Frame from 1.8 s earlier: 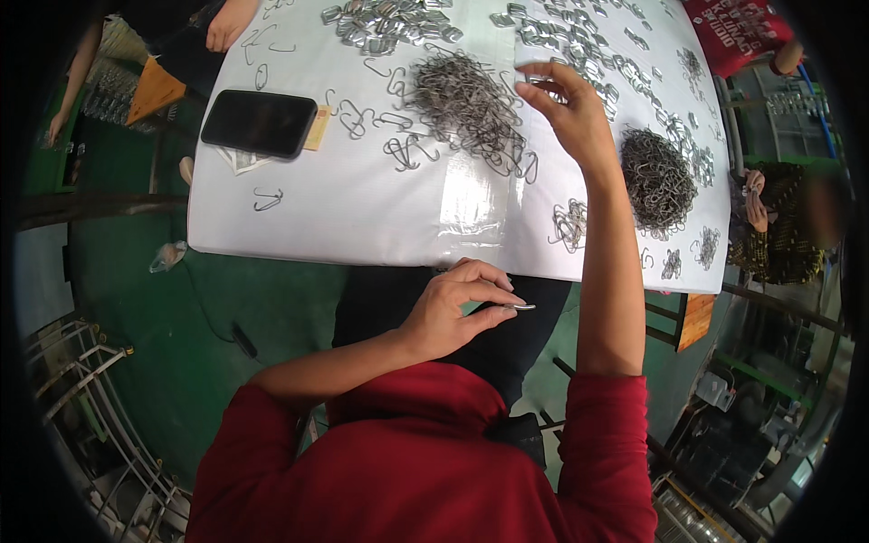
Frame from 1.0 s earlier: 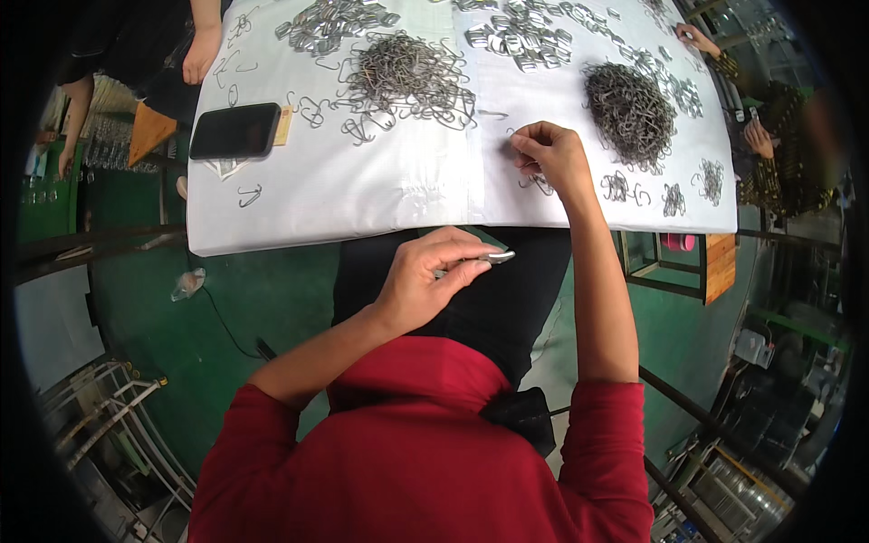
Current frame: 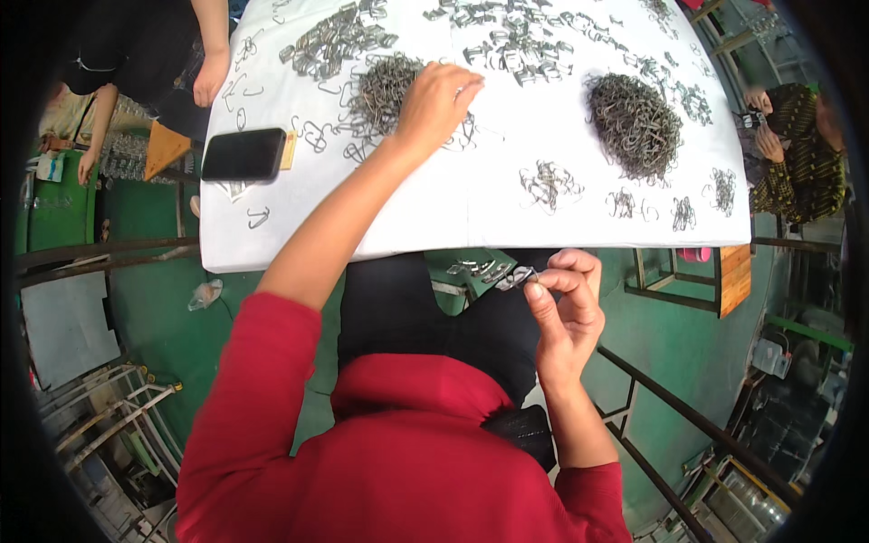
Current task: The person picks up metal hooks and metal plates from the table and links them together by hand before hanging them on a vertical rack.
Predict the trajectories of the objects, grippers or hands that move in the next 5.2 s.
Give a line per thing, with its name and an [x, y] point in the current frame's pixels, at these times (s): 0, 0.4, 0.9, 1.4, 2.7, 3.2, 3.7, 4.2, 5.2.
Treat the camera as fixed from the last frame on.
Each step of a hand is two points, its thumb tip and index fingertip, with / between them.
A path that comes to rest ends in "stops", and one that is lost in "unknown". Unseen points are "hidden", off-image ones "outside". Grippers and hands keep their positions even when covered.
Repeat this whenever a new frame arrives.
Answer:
chain of linked metal hooks and plates: [508, 277] [514, 267] [499, 268] [489, 266] [506, 253] [497, 260] [468, 266] [454, 292] [480, 276]
metal wire hook: [528, 277] [528, 268] [509, 265] hidden hidden hidden hidden hidden hidden
slotted metal plate: hidden [489, 54] [518, 251] [498, 257] [507, 252] hidden hidden hidden hidden
metal wire hook: [490, 133] [490, 133] [490, 133] [488, 127] [525, 251] [510, 254] hidden hidden hidden
slotted metal plate: hidden hidden hidden hidden [501, 72] [490, 228] [473, 250] [460, 272] [475, 276]
left hand: [476, 90]/[473, 80] [486, 63]/[484, 48] [507, 248]/[523, 231] [487, 256]/[502, 244] [503, 77]/[500, 64] [499, 209]/[507, 205] [474, 253]/[486, 241] [457, 283]/[469, 259] [463, 285]/[481, 266]
right hand: [523, 287]/[534, 283] [524, 279]/[533, 274] [507, 276]/[515, 270] [503, 131]/[507, 127] [518, 262]/[525, 259] [506, 261]/[515, 257] [501, 215]/[505, 203] [465, 163]/[473, 158] [604, 126]/[605, 129]

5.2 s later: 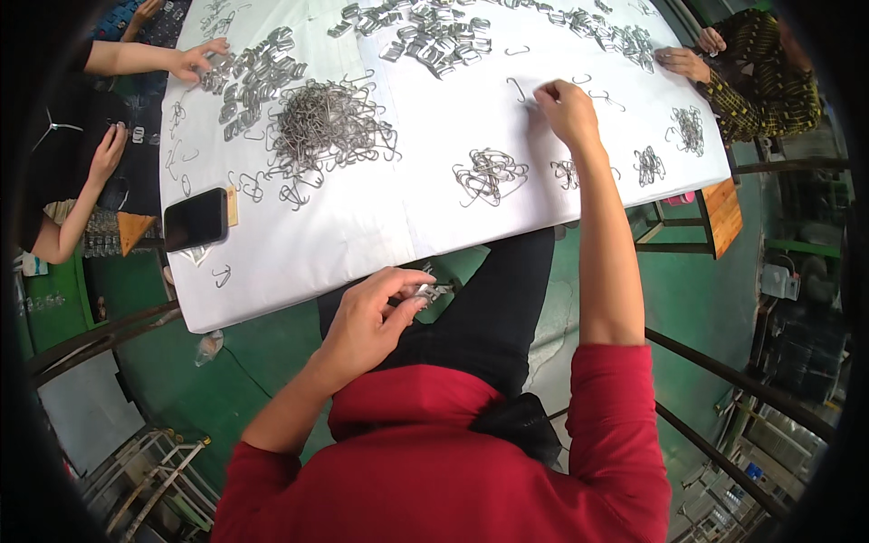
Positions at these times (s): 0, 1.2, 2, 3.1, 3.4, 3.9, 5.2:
chain of linked metal hooks and plates: [430, 289] [438, 288] [449, 282] [424, 285] [425, 292] [440, 292] [589, 347]
slotted metal plate: [425, 291] [444, 291] hidden hidden hidden hidden hidden
metal wire hook: [538, 98] [459, 293] [456, 289] hidden hidden hidden hidden
slotted metal plate: hidden hidden [437, 121] [425, 280] [426, 291] [443, 296] [593, 346]
metal wire hook: [516, 88] [516, 88] [516, 88] [516, 88] [516, 88] [527, 62] [648, 401]
left hand: [416, 302]/[429, 278] [410, 186]/[413, 162] [429, 126]/[433, 108] [423, 287]/[428, 272] [422, 299]/[428, 283] [435, 305]/[448, 287] [548, 331]/[602, 265]
right hand: [539, 95]/[542, 97] [454, 304]/[462, 295] [457, 293]/[462, 286] [532, 108]/[535, 104] [537, 70]/[538, 65] [531, 72]/[531, 63] [616, 364]/[621, 355]

